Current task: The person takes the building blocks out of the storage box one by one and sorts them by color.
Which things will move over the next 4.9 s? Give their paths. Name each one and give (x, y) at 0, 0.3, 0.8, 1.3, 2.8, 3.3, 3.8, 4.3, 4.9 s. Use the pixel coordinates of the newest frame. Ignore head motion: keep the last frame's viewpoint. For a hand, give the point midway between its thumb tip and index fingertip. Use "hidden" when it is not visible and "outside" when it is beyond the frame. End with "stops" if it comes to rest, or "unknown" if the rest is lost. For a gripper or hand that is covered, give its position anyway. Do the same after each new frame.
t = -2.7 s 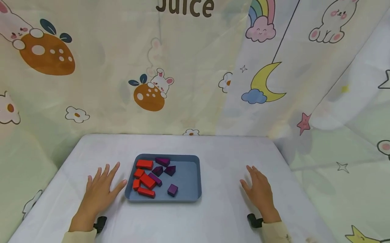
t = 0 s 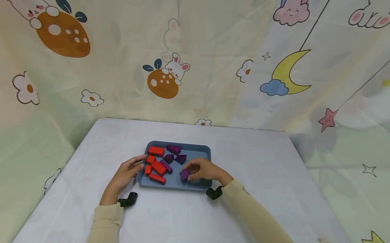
purple cube block: (185, 175) (192, 165) (208, 153) (221, 150) hidden (223, 153) stops
short purple trapezoid block: (181, 159) (181, 159) (181, 159) (181, 159) (181, 159) (181, 159) (180, 159) (196, 151) (224, 147)
right hand: (187, 176) (194, 167) (210, 154) (223, 151) (210, 146) (188, 154) (184, 158) (199, 149) (229, 144)

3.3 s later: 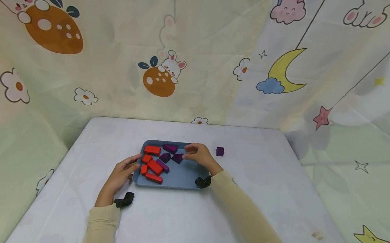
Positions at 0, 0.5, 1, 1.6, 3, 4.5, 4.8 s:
short purple trapezoid block: (177, 158) (177, 158) (192, 149) (221, 145) (232, 151) stops
right hand: (185, 153) (181, 157) (196, 148) (226, 143) (237, 144) (178, 150) (174, 150)

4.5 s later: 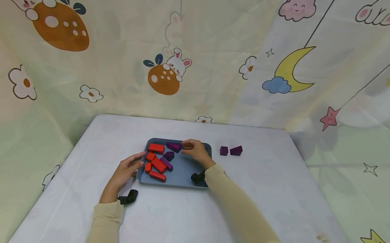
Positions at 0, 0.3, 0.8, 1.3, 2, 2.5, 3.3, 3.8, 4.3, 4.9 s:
long purple tapered block: (174, 146) (174, 146) (178, 148) (197, 145) (237, 143) (253, 148) (251, 152) stops
right hand: (182, 148) (178, 148) (182, 149) (203, 145) (243, 143) (259, 147) (254, 145) (230, 143) (202, 144) (179, 150)

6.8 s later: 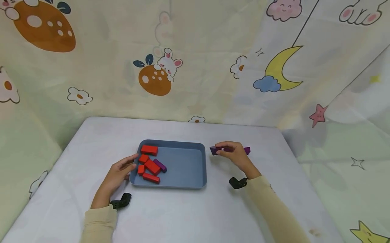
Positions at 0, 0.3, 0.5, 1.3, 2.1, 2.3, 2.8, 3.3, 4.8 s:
dark purple pointed block: (216, 150) (231, 147) (240, 146) (254, 151) stops
purple rectangular bar block: (160, 165) (160, 165) (160, 165) (160, 165) (160, 165) (160, 165) (160, 165) (160, 165) (170, 156)
right hand: (218, 150) (234, 148) (244, 146) (258, 149) (244, 143) (231, 144) (200, 150) (178, 156) (170, 157)

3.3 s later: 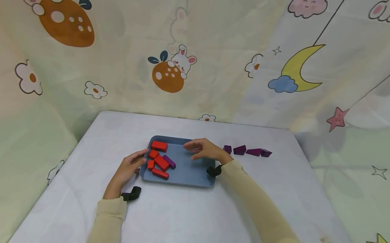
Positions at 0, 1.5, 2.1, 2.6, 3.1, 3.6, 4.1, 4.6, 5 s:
purple rectangular bar block: (169, 161) (180, 153) (218, 149) (252, 146) (275, 147) (274, 152) stops
right hand: (188, 153) (180, 154) (219, 149) (252, 146) (276, 147) (277, 152) (279, 150) (265, 140) (241, 146)

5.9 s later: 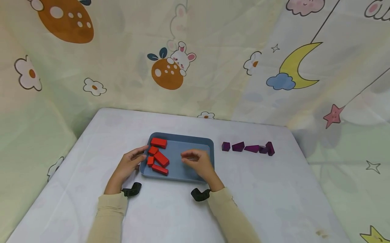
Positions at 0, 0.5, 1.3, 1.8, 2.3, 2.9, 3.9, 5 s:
slim red bar block: (160, 170) (160, 169) (180, 158) (217, 152) (226, 154) stops
right hand: (182, 158) (164, 170) (185, 159) (224, 152) (232, 154) (233, 153) (180, 153) (167, 158)

